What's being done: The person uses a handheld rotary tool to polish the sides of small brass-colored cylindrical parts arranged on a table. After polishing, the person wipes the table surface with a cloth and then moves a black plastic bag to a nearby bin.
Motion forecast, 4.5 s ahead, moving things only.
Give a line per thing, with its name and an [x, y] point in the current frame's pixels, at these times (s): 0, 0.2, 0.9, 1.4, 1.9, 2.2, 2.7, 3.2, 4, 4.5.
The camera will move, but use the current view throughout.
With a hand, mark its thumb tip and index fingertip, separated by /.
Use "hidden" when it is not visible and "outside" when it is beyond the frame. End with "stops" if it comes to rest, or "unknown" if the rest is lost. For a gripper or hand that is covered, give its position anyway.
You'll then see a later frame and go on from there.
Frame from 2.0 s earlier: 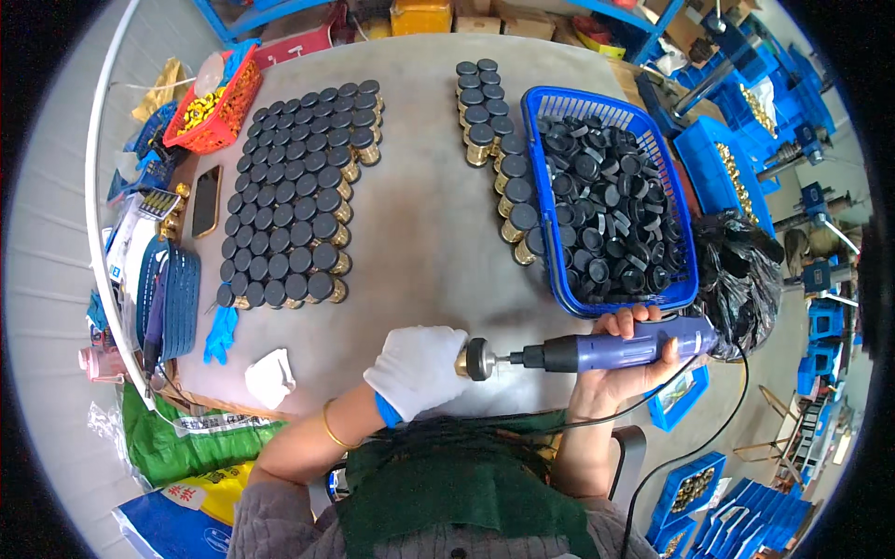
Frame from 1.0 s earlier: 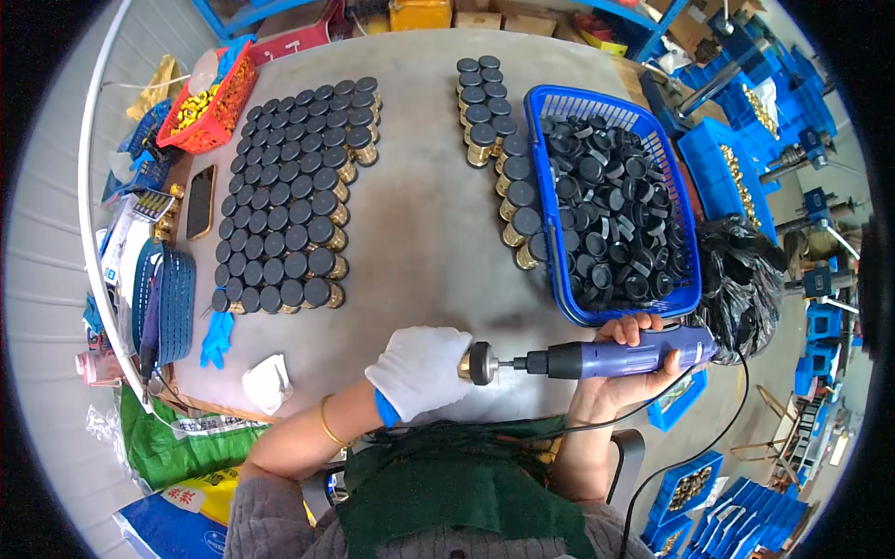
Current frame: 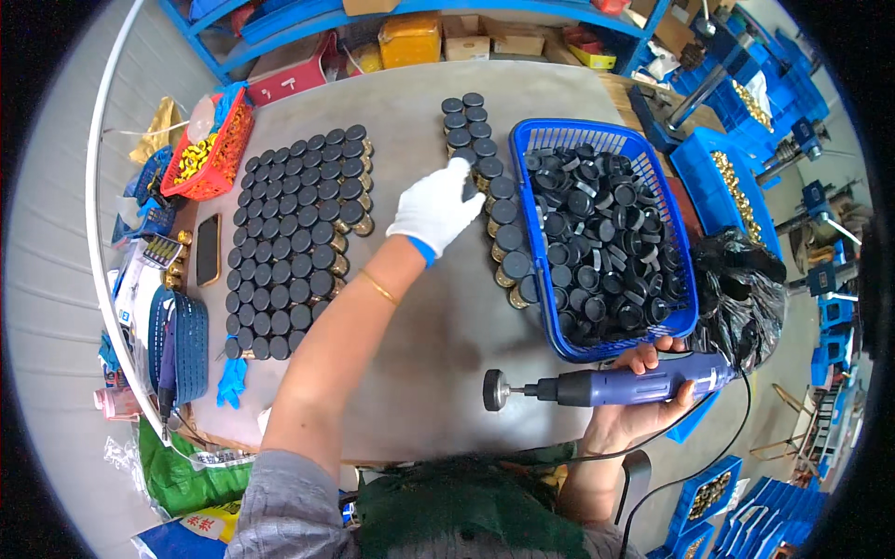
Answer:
purple electric rotary tool: [625, 384] [648, 386] [620, 395] [623, 393] [615, 388] [626, 384] [624, 385] [637, 380] [644, 397] [611, 396]
brass fitting with black caps: [463, 168] [461, 317] [470, 404] [475, 418] [466, 393] [363, 233] [376, 236] [388, 240] stops
brass fitting with black caps: [459, 140] [459, 140] [459, 140] [459, 140] [459, 140] [459, 140] [466, 154] [469, 399] [448, 425] [462, 425]
left hand: [475, 199]/[463, 175] [448, 320]/[462, 303] [485, 414]/[462, 399] [484, 442]/[478, 419] [482, 401]/[457, 374] [378, 262]/[375, 245] [467, 179]/[466, 153] [475, 412]/[484, 388] [469, 398]/[466, 385] [481, 420]/[458, 408]
right hand: [696, 387]/[682, 343] [716, 396]/[704, 355] [693, 398]/[675, 355] [701, 389]/[685, 354] [685, 390]/[668, 350] [696, 388]/[685, 344] [693, 386]/[680, 341] [710, 382]/[692, 344] [712, 398]/[701, 360] [672, 392]/[650, 359]

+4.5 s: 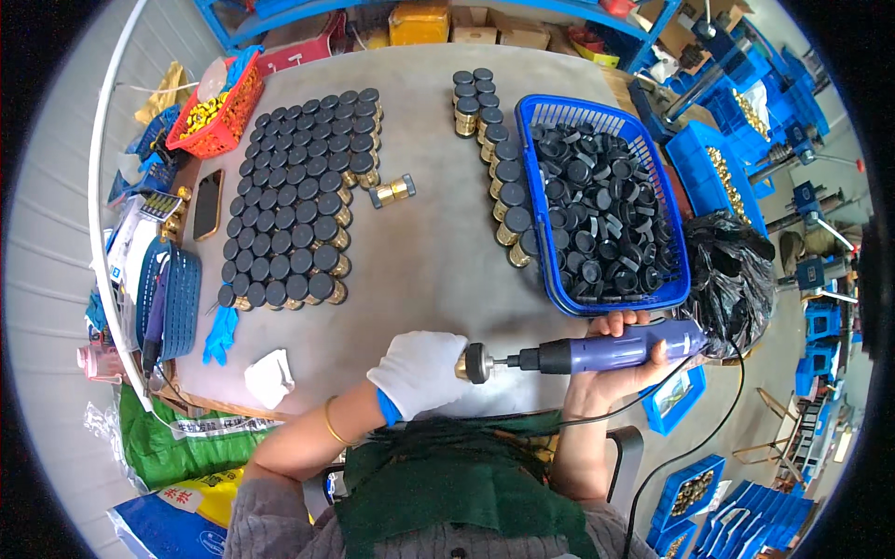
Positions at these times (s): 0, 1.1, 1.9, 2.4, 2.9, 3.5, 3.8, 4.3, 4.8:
purple electric rotary tool: [608, 352] [625, 348] [612, 346] [618, 350] [638, 357] [657, 358] [620, 356] [622, 353] [615, 357]
brass fitting with black caps: [392, 190] [388, 182] [357, 187] stops
brass fitting with black caps: [464, 363] [361, 206] stops
brass fitting with black caps: [526, 247] [526, 247] [526, 247] [526, 247] [527, 248] [494, 316] [470, 379] [460, 358] [472, 369]
left hand: [477, 376]/[453, 365] [387, 193]/[397, 190] [359, 198]/[362, 185] [411, 222]/[424, 200] [551, 278]/[545, 256] [480, 306]/[490, 305] [475, 394]/[460, 379] [476, 365]/[456, 349] [485, 387]/[462, 369]
right hand: [669, 348]/[645, 316] [689, 347]/[675, 308] [686, 339]/[667, 302] [689, 346]/[669, 307] [708, 360]/[693, 318] [724, 369]/[711, 326] [701, 349]/[677, 311] [691, 353]/[675, 312] [689, 354]/[666, 319]

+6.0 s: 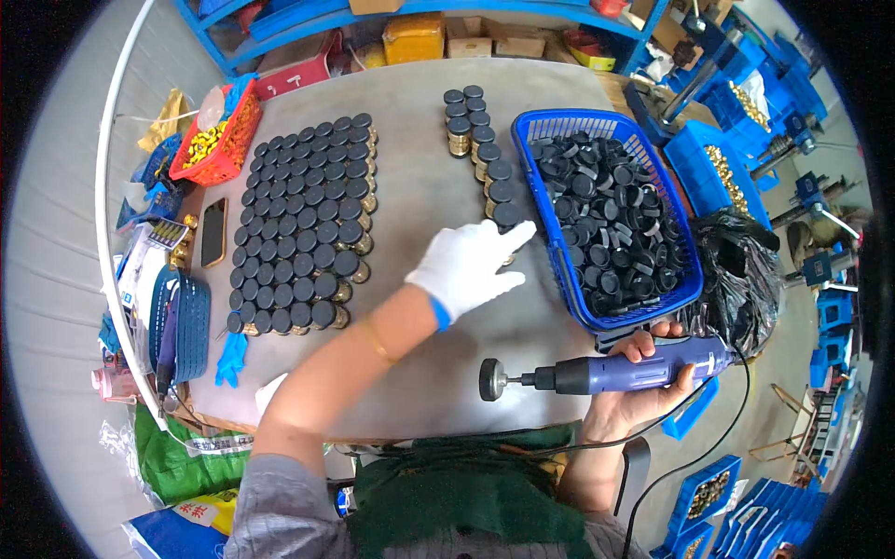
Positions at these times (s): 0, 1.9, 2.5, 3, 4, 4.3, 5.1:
purple electric rotary tool: [622, 372] [605, 362] [611, 363] [650, 368] [644, 364] [625, 357] [614, 354]
brass fitting with black caps: [506, 245] [468, 371] [355, 275] [350, 285] stops
brass fitting with black caps: [505, 217] [505, 217] [505, 217] [482, 285] [459, 328] [486, 373] [351, 309]
left hand: [513, 274]/[517, 233] [477, 386]/[454, 373] [393, 290]/[396, 271] [480, 278]/[484, 277] [488, 338]/[474, 332] [499, 397]/[479, 379] [378, 327]/[372, 315]
right hand: [696, 372]/[681, 328] [669, 354]/[648, 323] [677, 356]/[660, 324] [710, 372]/[695, 340] [704, 365]/[693, 331] [694, 354]/[674, 325] [680, 348]/[667, 314]

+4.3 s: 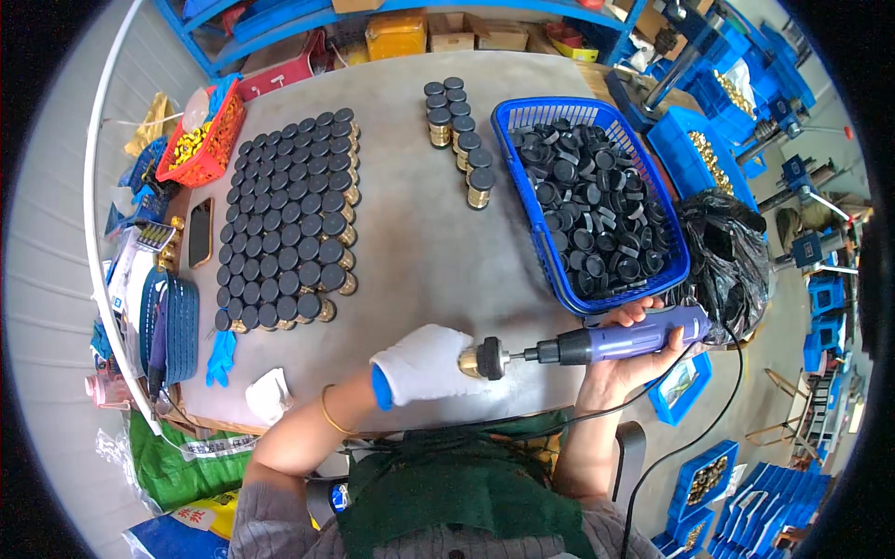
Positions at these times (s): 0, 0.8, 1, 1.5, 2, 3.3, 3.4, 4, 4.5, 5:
purple electric rotary tool: [615, 340] [604, 337] [605, 339] [636, 343] [616, 342] [620, 325] [636, 322] [603, 317] [633, 324] [625, 332]
brass fitting with black caps: [475, 361] [338, 302] stops
brass fitting with black caps: [480, 186] [480, 186] [480, 186] [476, 233] [477, 359] [477, 315] [444, 237] [373, 97] [368, 112] [368, 112]
brass fitting with black caps: [441, 124] [441, 124] [441, 124] [441, 124] [441, 124] [441, 124] [441, 124] [441, 124] [434, 170] [478, 346]
left hand: [489, 384]/[468, 367] [365, 318]/[358, 307] [367, 307]/[371, 295] [469, 229]/[466, 225] [486, 374]/[465, 364] [483, 330]/[454, 314] [458, 259]/[437, 240] [388, 125]/[396, 100] [424, 176]/[432, 170] [482, 364]/[460, 352]
right hand: [685, 334]/[663, 306] [671, 328]/[655, 294] [672, 329]/[655, 296] [701, 345]/[684, 313] [682, 331]/[658, 304] [692, 324]/[673, 290] [702, 326]/[686, 288] [676, 307]/[653, 271] [705, 329]/[683, 287] [690, 327]/[666, 298]

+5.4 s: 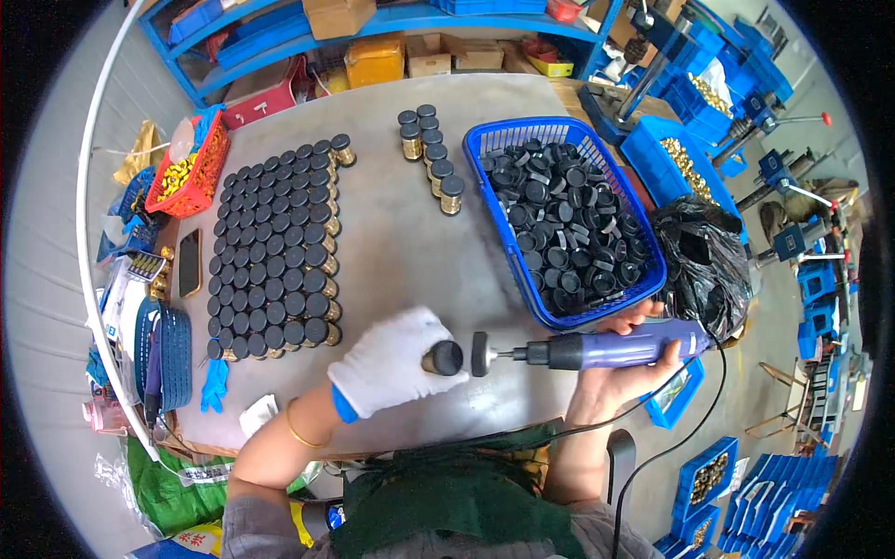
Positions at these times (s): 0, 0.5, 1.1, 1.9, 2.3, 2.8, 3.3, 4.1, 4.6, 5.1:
purple electric rotary tool: [613, 349] [598, 351] [608, 336] [589, 343] [609, 346] [589, 358] [600, 348] [593, 335] [576, 335] [623, 348]
brass fitting with black caps: [442, 358] [455, 374] [390, 211] [340, 159] stops
brass fitting with black caps: [452, 194] [452, 194] [452, 194] [449, 193] [452, 356] [454, 373] [453, 369] [362, 185] [352, 180] [342, 175]
brass fitting with black caps: [441, 173] [441, 173] [441, 173] [441, 173] [441, 173] [441, 173] [441, 173] [441, 173] [441, 173] [455, 323]
left hand: [456, 373]/[436, 352] [464, 392]/[443, 376] [400, 231]/[382, 213] [460, 213]/[458, 180] [458, 373]/[462, 362] [469, 386]/[445, 375] [461, 397]/[450, 387] [379, 210]/[371, 191] [402, 191]/[409, 163] [442, 339]/[459, 319]
right hand: [678, 343]/[659, 308] [667, 338]/[640, 310] [677, 332]/[660, 296] [664, 334]/[640, 295] [681, 340]/[658, 309] [660, 350]/[636, 321] [669, 337]/[645, 312] [663, 326]/[645, 291] [648, 325]/[628, 289] [688, 347]/[669, 317]

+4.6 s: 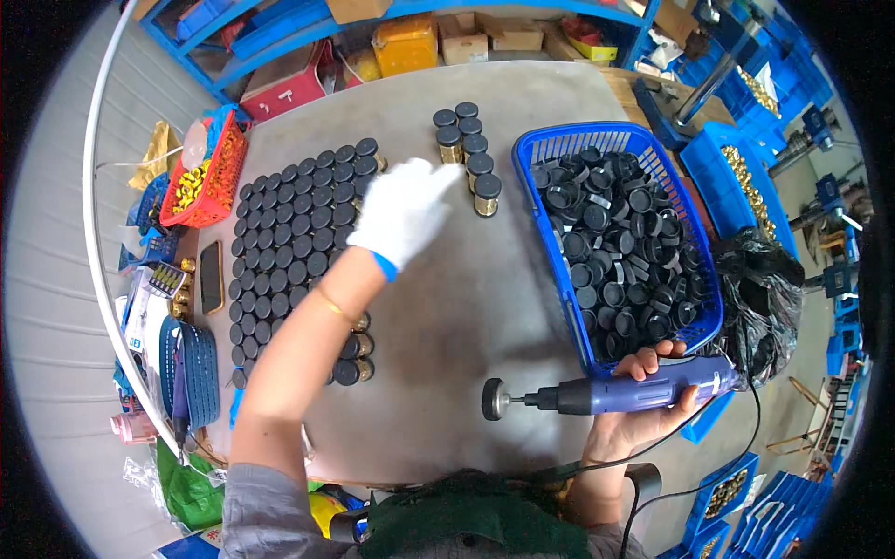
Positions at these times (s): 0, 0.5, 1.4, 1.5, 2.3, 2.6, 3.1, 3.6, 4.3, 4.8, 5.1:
purple electric rotary tool: [624, 393] [669, 407] [660, 415] [658, 413] [655, 398] [632, 397] [639, 407] [648, 418] [660, 415] [635, 408] [654, 401]
brass fitting with black caps: [487, 193] [496, 378] [472, 406] [478, 411] [428, 288] [364, 202] [365, 214] stops
brass fitting with black caps: [480, 168] [480, 168] [480, 168] [480, 168] [480, 168] [480, 168] [472, 171] [494, 432] [463, 417] [492, 417] [432, 317]
left hand: [437, 207]/[445, 173] [481, 395]/[500, 364] [484, 421]/[484, 397] [482, 431]/[490, 403] [442, 301]/[425, 274] [384, 221]/[381, 205] [485, 189]/[472, 165] [501, 447]/[481, 426] [485, 407]/[480, 399] [501, 425]/[475, 411] [451, 331]/[431, 307]
right hand: [700, 392]/[685, 345] [733, 416]/[720, 379] [725, 419]/[716, 381] [723, 416]/[713, 380] [723, 406]/[715, 362] [704, 399]/[694, 350] [714, 411]/[701, 359] [720, 417]/[701, 380] [724, 422]/[713, 383] [698, 407]/[677, 379] [719, 408]/[712, 365]

